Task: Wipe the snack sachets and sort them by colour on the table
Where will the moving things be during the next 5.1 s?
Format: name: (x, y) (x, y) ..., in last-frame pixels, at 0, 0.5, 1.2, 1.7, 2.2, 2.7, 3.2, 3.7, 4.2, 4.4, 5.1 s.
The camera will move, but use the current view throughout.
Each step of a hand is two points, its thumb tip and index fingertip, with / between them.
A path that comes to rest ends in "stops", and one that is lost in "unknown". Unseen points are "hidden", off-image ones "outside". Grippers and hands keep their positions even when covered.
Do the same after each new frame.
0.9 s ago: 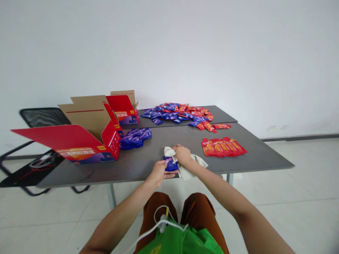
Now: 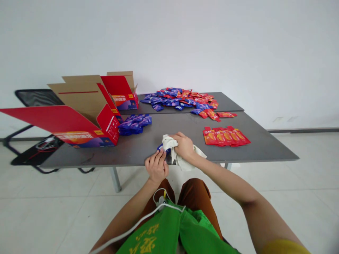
white cloth: (179, 152) (181, 144) (185, 146) (178, 148) (185, 146) (186, 141) (186, 142) (186, 142) (187, 145) (185, 147) (186, 143)
blue snack sachet: (162, 148) (166, 147) (167, 146) (168, 155) (167, 148) (164, 144) (143, 141) (140, 130) (137, 120) hidden hidden
left hand: (166, 162)/(167, 154) (163, 159)/(164, 154) (163, 155)/(166, 153) (160, 159)/(166, 154) (163, 154)/(165, 150) (162, 156)/(161, 148) (133, 146)/(137, 144) unknown
right hand: (175, 143)/(168, 137) (178, 133)/(173, 130) (178, 135)/(174, 135) (166, 145)/(162, 145) (180, 135)/(176, 132) (184, 131)/(183, 126) (184, 132)/(182, 127) (185, 132)/(183, 127) (182, 134)/(178, 131) (182, 136)/(177, 132) (181, 140)/(173, 134)

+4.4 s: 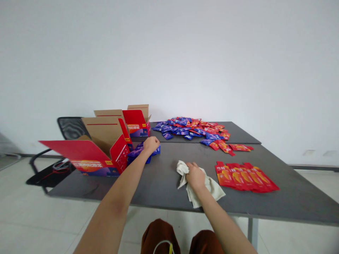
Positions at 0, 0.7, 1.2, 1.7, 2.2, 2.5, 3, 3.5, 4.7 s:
white cloth: (197, 184) (197, 178) (196, 175) (192, 190) (192, 179) (190, 184) (190, 182) (186, 191) (192, 175)
blue snack sachet: hidden (172, 131) (182, 150) (179, 164) (174, 186) (172, 182) (174, 187) (179, 168) (168, 174)
left hand: (157, 140)/(157, 141) (176, 136)/(174, 133) (184, 164)/(187, 155) (179, 205)/(182, 205) (176, 205)/(183, 204) (178, 198)/(179, 202) (178, 199)/(179, 205) (178, 201)/(179, 206) (164, 172)/(166, 169)
right hand: (193, 170)/(188, 164) (192, 174)/(184, 166) (195, 164)/(191, 157) (177, 185)/(176, 168) (181, 170)/(181, 162) (186, 169)/(181, 163) (180, 172)/(177, 165) (170, 183)/(168, 181) (194, 169)/(192, 165)

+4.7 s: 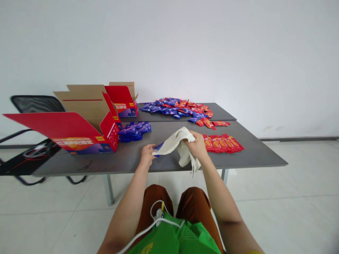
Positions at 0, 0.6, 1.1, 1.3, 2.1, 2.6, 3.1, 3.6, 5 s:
white cloth: (181, 143) (177, 153) (174, 161) (183, 149) stops
blue snack sachet: (158, 148) (160, 151) (160, 155) (164, 148) (164, 151) (159, 150) (128, 137) (124, 151) (120, 152)
left hand: (155, 146)/(156, 144) (157, 149)/(157, 143) (155, 150)/(152, 142) (156, 150)/(155, 143) (161, 151)/(151, 144) (154, 149)/(150, 145) (134, 146)/(133, 139) (124, 160)/(127, 155) (167, 113)/(165, 106)
right hand: (182, 138)/(180, 136) (165, 144)/(163, 142) (160, 151)/(157, 148) (172, 143)/(170, 140) (169, 144)/(166, 140) (168, 146)/(166, 141) (168, 145)/(166, 141) (168, 145)/(166, 141) (170, 147)/(169, 141)

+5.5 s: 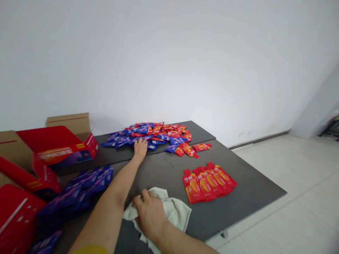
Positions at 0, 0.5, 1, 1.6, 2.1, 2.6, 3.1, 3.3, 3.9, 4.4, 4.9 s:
white cloth: (160, 215) (158, 217) (159, 222) (159, 203) (158, 214) (159, 224) (157, 205) (161, 227) (150, 231) (151, 220) (156, 209)
blue snack sachet: (141, 141) (135, 172) outside (120, 249) outside outside outside (119, 252) (125, 222) (105, 252) (111, 252)
left hand: (145, 144)/(149, 143) (132, 170)/(139, 166) outside/(143, 231) (140, 240)/(141, 229) (134, 253)/(145, 240) outside/(145, 241) (128, 237)/(123, 220) (143, 233)/(133, 219) (118, 225)/(123, 225) (117, 221)/(121, 224) (115, 227)/(122, 227)
right hand: (134, 218)/(135, 205) (139, 212)/(133, 201) (147, 211)/(136, 199) (136, 202)/(133, 192) (131, 224)/(124, 219) (135, 224)/(126, 217) (145, 189)/(138, 180) (150, 203)/(145, 186) (119, 235)/(115, 221) (126, 215)/(123, 206) (132, 203)/(135, 191)

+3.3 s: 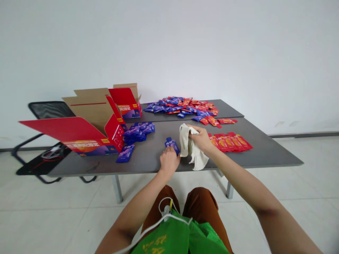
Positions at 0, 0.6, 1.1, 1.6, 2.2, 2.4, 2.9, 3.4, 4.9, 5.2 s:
white cloth: (191, 147) (181, 154) (182, 149) (184, 148) (189, 146) (189, 146) (190, 146) (190, 146) (191, 150) (189, 147)
blue snack sachet: (172, 146) (171, 140) (164, 147) (166, 148) (172, 147) (172, 147) (125, 146) (127, 151) (124, 152) (124, 152)
left hand: (178, 152)/(172, 145) (163, 148)/(165, 149) (163, 145)/(165, 148) (161, 148)/(164, 150) (166, 149)/(165, 150) (171, 148)/(165, 147) (124, 152)/(126, 143) (122, 160)/(121, 151) unknown
right hand: (186, 133)/(183, 126) (164, 150)/(162, 145) (169, 142)/(166, 138) (170, 140)/(171, 136) (175, 137)/(177, 133) (177, 136)/(179, 133) (179, 136)/(181, 132) (179, 136)/(182, 132) stops

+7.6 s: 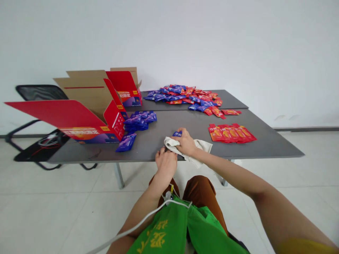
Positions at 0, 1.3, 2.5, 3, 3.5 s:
white cloth: (188, 148) (180, 148) (188, 146) (190, 141) (190, 140)
blue snack sachet: (177, 135) (177, 133) (168, 145) (170, 144) (171, 142)
left hand: (175, 154)/(175, 152) (167, 139)/(168, 140) (166, 145)/(168, 138) unknown
right hand: (175, 141)/(171, 134) (168, 144)/(165, 137) (180, 136)/(176, 132) (179, 131)/(178, 129) (183, 130)/(184, 127)

